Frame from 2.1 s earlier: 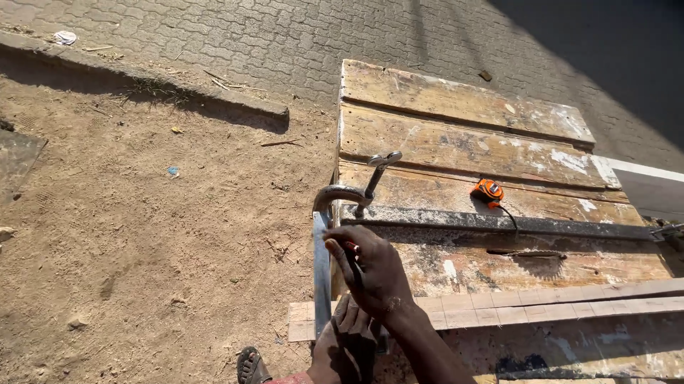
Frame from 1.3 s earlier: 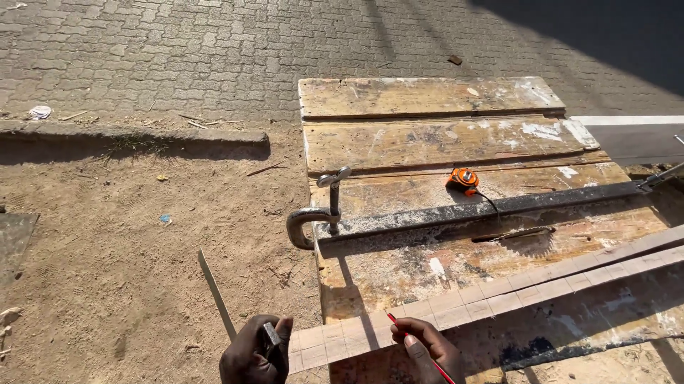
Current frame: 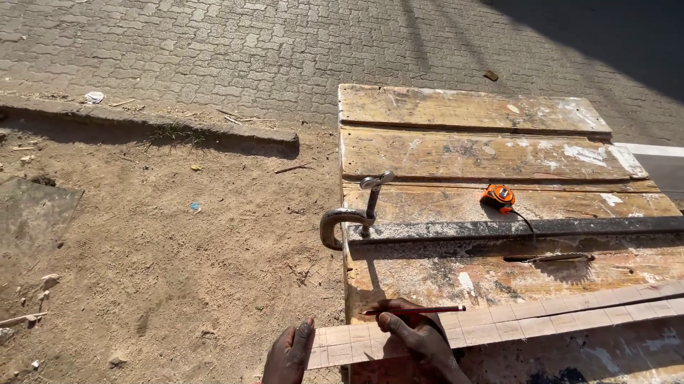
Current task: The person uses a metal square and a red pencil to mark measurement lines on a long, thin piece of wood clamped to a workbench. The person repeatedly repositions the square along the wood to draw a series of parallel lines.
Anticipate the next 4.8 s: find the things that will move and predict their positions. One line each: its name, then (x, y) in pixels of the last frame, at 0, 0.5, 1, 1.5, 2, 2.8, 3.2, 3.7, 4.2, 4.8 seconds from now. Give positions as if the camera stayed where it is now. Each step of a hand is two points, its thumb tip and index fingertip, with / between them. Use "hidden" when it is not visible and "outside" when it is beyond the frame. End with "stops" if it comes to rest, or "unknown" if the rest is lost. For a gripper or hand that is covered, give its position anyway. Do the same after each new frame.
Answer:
red pencil: (417, 310) (340, 279) (336, 283) (331, 287) (344, 285) (374, 283) (393, 282) (440, 273) (442, 275) (529, 274)
left hand: (310, 319)/(302, 348) (308, 320)/(304, 351) (309, 323)/(305, 351) (307, 324)/(309, 348) (311, 328)/(308, 344) (311, 330)/(302, 341) (309, 325)/(310, 352) (312, 326)/(297, 324) (318, 321)/(315, 348) (337, 322)/(333, 356)
right hand: (382, 314)/(374, 310) (329, 312)/(329, 310) (327, 316)/(326, 313) (327, 318)/(325, 315) (339, 318)/(338, 315) (370, 311)/(381, 304) (393, 315)/(388, 312) (434, 304)/(434, 301) (440, 306)/(439, 304) (524, 305)/(523, 302)

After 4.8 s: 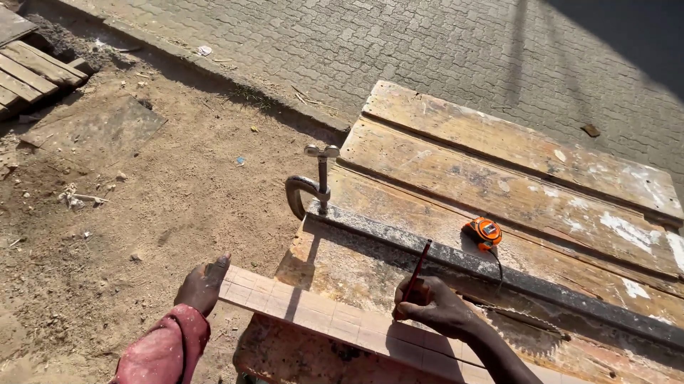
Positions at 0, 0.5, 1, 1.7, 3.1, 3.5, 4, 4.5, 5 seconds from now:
metal try square: hidden hidden hidden hidden hidden (419, 376) outside (441, 382) (445, 379)
red pencil: (413, 281) (424, 285) (468, 295) (495, 305) outside (606, 329) (600, 329) (606, 332) (664, 343)
left hand: (227, 252)/(220, 284) (227, 267)/(216, 283) (228, 256)/(217, 288) (229, 254)/(216, 289) unknown
right hand: (393, 306)/(394, 304) (411, 315)/(413, 311) (452, 322)/(454, 320) (482, 334)/(484, 331) outside (590, 360)/(583, 353) (591, 359)/(590, 356) (601, 363)/(600, 361) (652, 376)/(651, 373)

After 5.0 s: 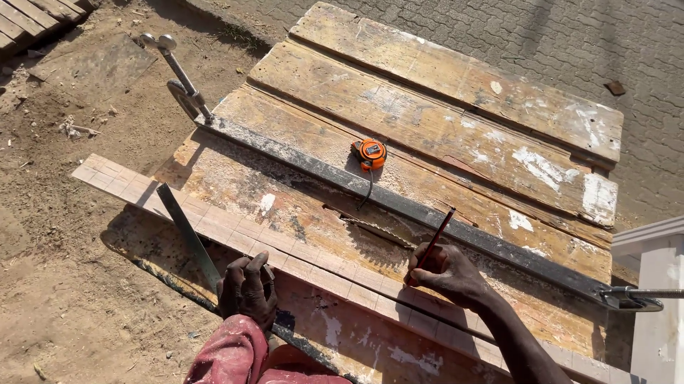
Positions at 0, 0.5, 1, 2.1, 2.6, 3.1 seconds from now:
metal try square: (198, 251) (200, 256) (203, 255) (215, 258) stops
red pencil: (430, 246) (443, 258) (465, 268) (548, 299) (593, 313) (591, 314)
left hand: (266, 277)/(265, 254) (268, 280)/(267, 257) (270, 282)/(269, 257) (278, 276)/(278, 259) (279, 275)/(281, 261) (281, 280)/(281, 262)
right hand: (408, 274)/(408, 272) (423, 285)/(424, 284) (448, 293)/(450, 292) (525, 324)/(525, 322) (568, 338)/(568, 337) (568, 341)/(569, 338)

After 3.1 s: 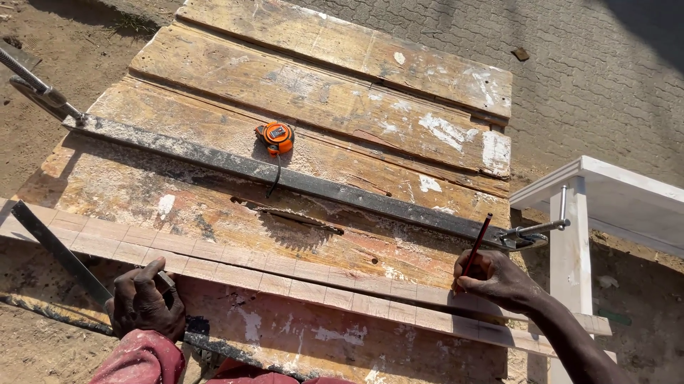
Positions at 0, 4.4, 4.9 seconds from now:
red pencil: (472, 253) outside outside
right hand: (456, 282)/(458, 279) outside outside

